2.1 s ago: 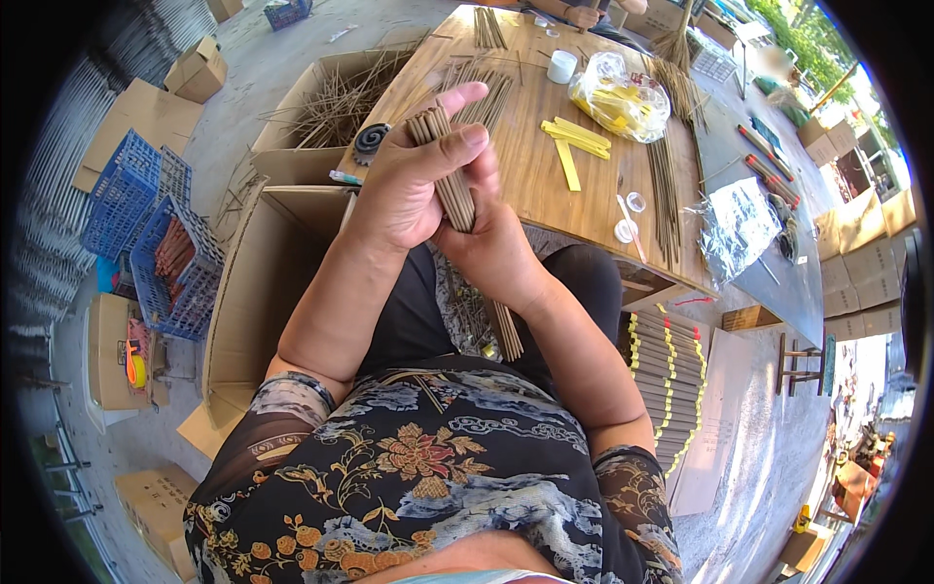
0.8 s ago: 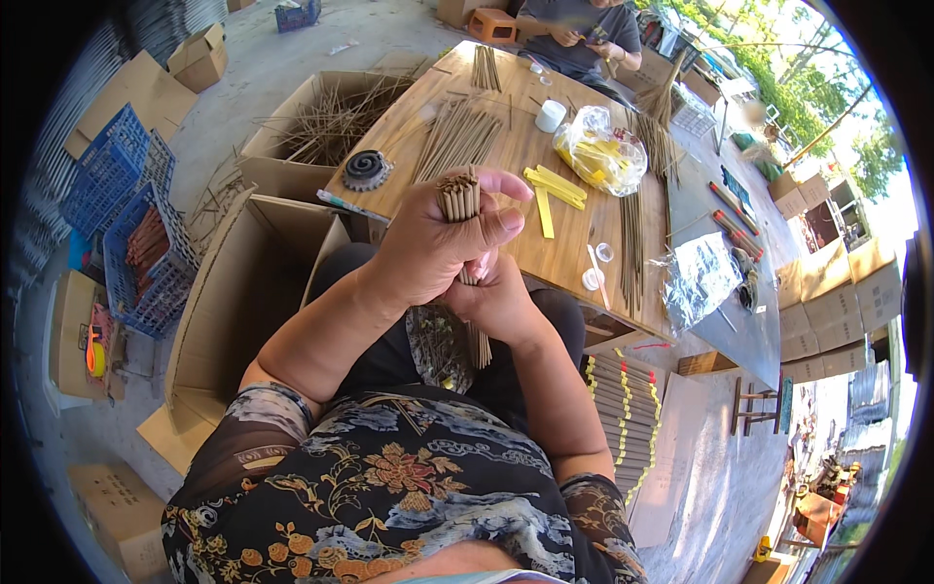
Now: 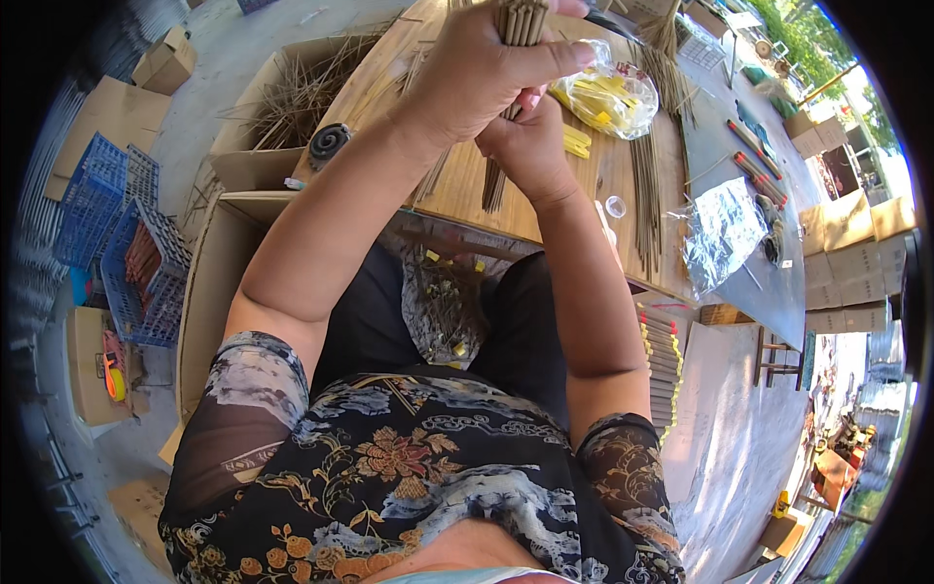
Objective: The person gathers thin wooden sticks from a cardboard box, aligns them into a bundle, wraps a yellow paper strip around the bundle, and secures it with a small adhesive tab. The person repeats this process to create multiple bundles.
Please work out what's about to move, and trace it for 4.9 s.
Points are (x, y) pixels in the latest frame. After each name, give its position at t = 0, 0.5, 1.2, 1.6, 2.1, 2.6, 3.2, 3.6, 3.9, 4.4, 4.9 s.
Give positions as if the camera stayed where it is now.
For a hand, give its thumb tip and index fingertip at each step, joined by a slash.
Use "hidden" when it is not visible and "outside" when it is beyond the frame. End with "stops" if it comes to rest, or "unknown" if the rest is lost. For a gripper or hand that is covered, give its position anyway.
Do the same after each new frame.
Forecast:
bundle of thin sticks with yellow band: (508, 99) (507, 107) (499, 150) (525, 154) (407, 162) (322, 230) (315, 241) (324, 225) (370, 285) (385, 231) (362, 249)
left hand: (583, 56)/(577, 30) (583, 83)/(555, 14) (594, 130)/(586, 102) (645, 188)/(627, 82) (496, 177)/(478, 53) (419, 221)/(460, 138) (423, 228)/(460, 147) (428, 206)/(448, 131) (505, 224)/(488, 194) (448, 235)/(438, 142) (451, 153)/(424, 93)
right hand: (461, 107)/(472, 102) (465, 117)/(473, 75) (431, 178)/(448, 107) (409, 199)/(427, 106) (482, 214)/(526, 118) (510, 239)/(508, 208) (516, 237)/(526, 233) (545, 225)/(562, 222) (382, 343)/(372, 222) (434, 246)/(474, 190) (392, 296)/(415, 206)

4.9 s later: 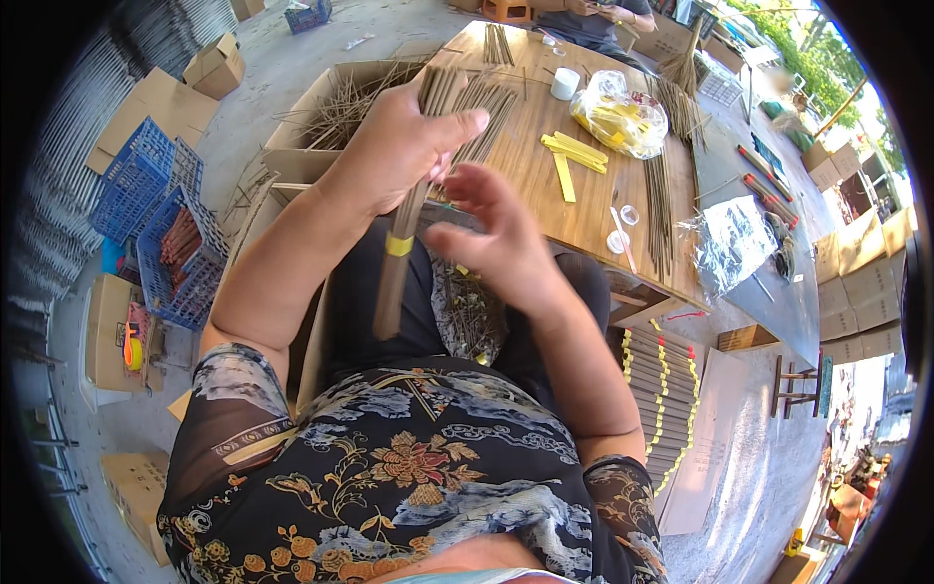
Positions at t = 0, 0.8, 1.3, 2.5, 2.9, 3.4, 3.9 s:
bundle of thin sticks with yellow band: (413, 197) (481, 199) (479, 205) (423, 264) (382, 276) (372, 273) (373, 266)
left hand: (488, 121)/(469, 90) (504, 115)/(512, 90) (516, 129)/(521, 145) (495, 242)/(491, 201) (453, 253)/(449, 229) (430, 230)/(432, 231) (428, 223)/(433, 229)
right hand: (434, 234)/(457, 175) (440, 195)/(445, 202) (434, 228)/(438, 217) (506, 193)/(504, 186) (511, 194)/(495, 203) (565, 180)/(581, 185) (566, 175)/(573, 183)

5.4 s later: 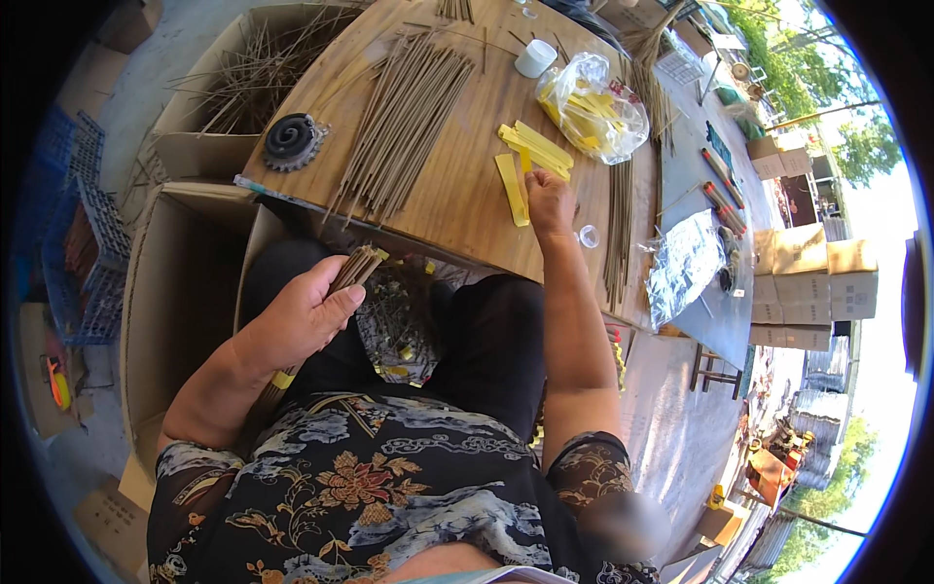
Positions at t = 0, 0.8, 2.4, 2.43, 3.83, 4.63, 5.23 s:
bundle of thin sticks with yellow band: (299, 347) (316, 390) (365, 258) (363, 258) (223, 258) (241, 313) (307, 379)
yellow paper strip: (525, 165) (398, 317) (486, 209) stops
single thin wooden stick: hidden hidden hidden hidden hidden (452, 162) (536, 191)
left hand: (361, 289)/(369, 280) (385, 336)/(394, 306) (394, 170)/(420, 155) (389, 164)/(412, 154) (257, 194)/(266, 189) (290, 263)/(291, 255) (348, 307)/(367, 339)
right hand: (528, 175)/(530, 181) (417, 328)/(409, 328) (326, 325)/(336, 311) (324, 330)/(332, 311) (418, 160)/(435, 175) (452, 152)/(448, 156) (485, 220)/(481, 215)

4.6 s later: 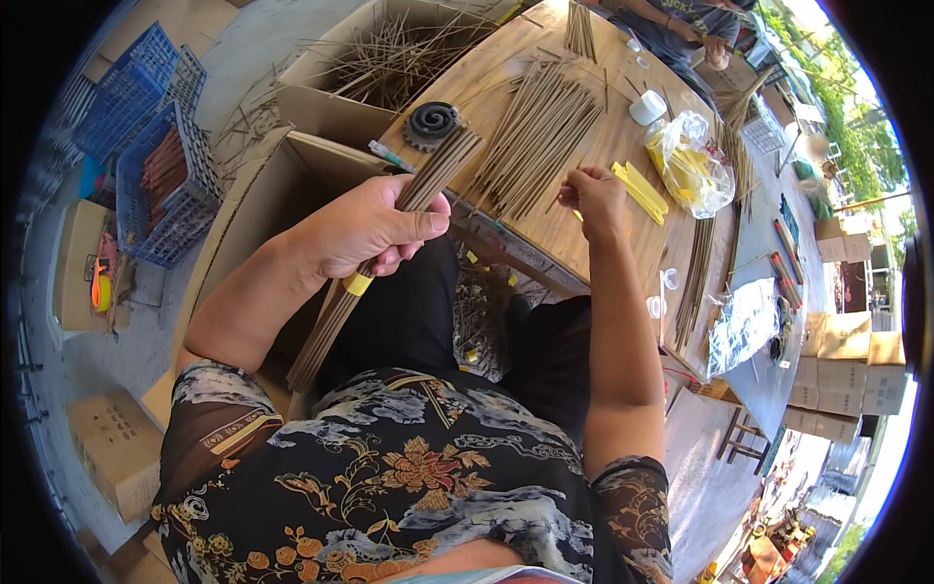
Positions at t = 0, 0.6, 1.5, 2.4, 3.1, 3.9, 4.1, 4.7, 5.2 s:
bundle of thin sticks with yellow band: (376, 255) (433, 329) (457, 346) (453, 354) (463, 357) (456, 361) (456, 361) (454, 359) (476, 348)
single thin wooden stick: (572, 182) (664, 217) (660, 237) (677, 251) (659, 257) (648, 271) (641, 276) (616, 274) (595, 285)
left hand: (445, 222)/(439, 218) (499, 271)/(491, 310) (533, 304)/(516, 330) (546, 312)/(521, 336) (560, 331)/(532, 348) (563, 332)/(535, 349) (564, 333)/(535, 349) (564, 335)/(537, 347) (572, 326)/(541, 341)
right hand: (574, 174)/(570, 177) (623, 230)/(619, 225) (627, 251)/(624, 255) (678, 244)/(661, 251) (663, 252)/(645, 252) (675, 261)/(661, 265) (663, 268)/(650, 278) (707, 254)/(691, 243) (659, 267)/(651, 268)

